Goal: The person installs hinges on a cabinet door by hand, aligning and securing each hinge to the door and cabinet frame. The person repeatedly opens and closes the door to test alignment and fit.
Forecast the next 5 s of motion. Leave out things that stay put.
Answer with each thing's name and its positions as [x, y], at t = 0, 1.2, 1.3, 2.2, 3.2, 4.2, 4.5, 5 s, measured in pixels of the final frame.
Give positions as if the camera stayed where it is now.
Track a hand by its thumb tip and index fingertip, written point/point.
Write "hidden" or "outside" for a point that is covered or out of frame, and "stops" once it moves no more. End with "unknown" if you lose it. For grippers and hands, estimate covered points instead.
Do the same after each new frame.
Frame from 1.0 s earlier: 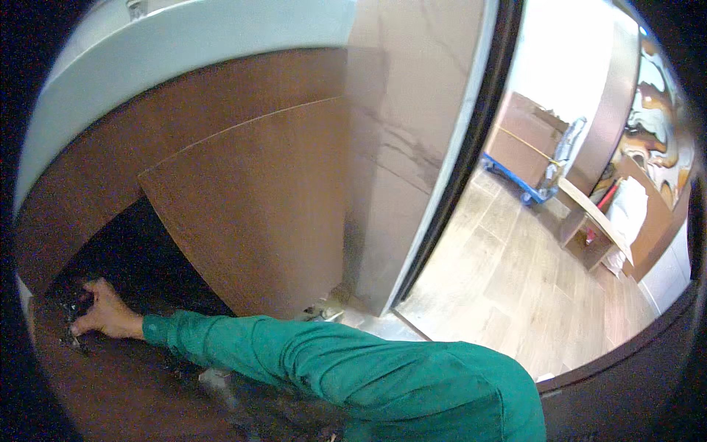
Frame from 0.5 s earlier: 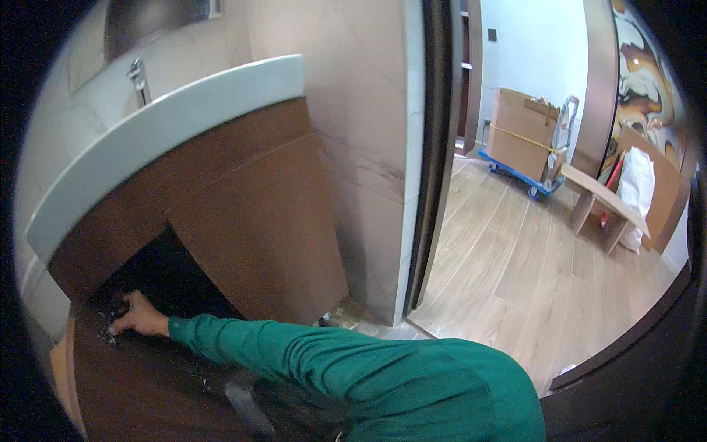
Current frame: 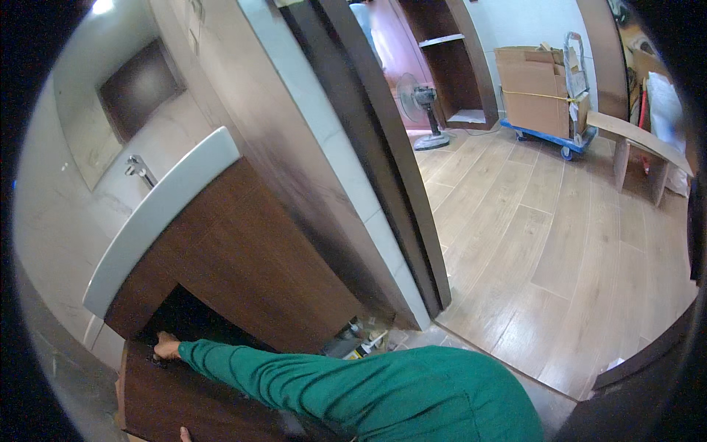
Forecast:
brown wooden cabinet door with hinges: [188, 403] [176, 404] [176, 404] [189, 424] outside [253, 435] outside outside
left hand: [182, 428]/[179, 436] [184, 427]/[175, 428] [185, 429]/[177, 431] outside outside outside outside outside
right hand: [157, 355]/[160, 339] [162, 335]/[161, 334] [162, 336]/[161, 336] [180, 360]/[180, 359] [216, 382]/[215, 378] [224, 379]/[224, 374] [228, 378]/[227, 373] [217, 382]/[217, 382]

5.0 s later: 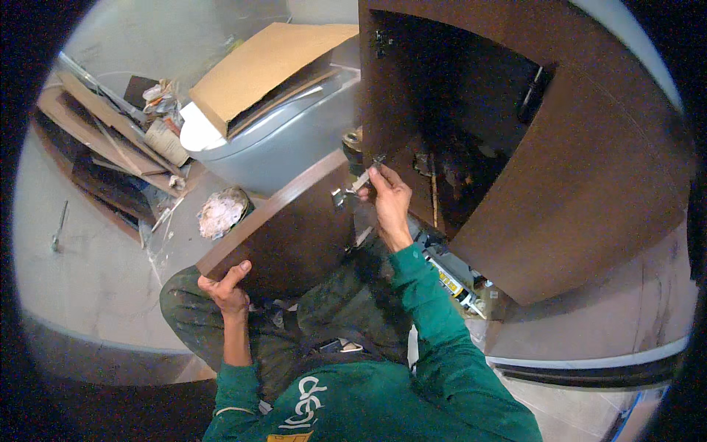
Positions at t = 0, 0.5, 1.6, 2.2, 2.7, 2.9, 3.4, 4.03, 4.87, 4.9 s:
brown wooden cabinet door with hinges: [289, 238] [269, 192] [272, 174] [269, 170] [270, 173] [280, 178] stops
left hand: [245, 266]/[230, 255] [213, 214]/[198, 205] [226, 174]/[218, 163] [222, 172]/[215, 166] [200, 174]/[191, 171] [163, 172]/[155, 172] [336, 24]/[324, 24] [355, 21]/[347, 23] [355, 15]/[341, 18] [357, 16]/[343, 19]
right hand: [372, 169]/[370, 165] [324, 109]/[322, 104] [327, 126]/[332, 118] [337, 201]/[334, 195] [416, 272]/[414, 268] [423, 292]/[421, 290] [440, 349]/[444, 345] [429, 338]/[434, 333] stops

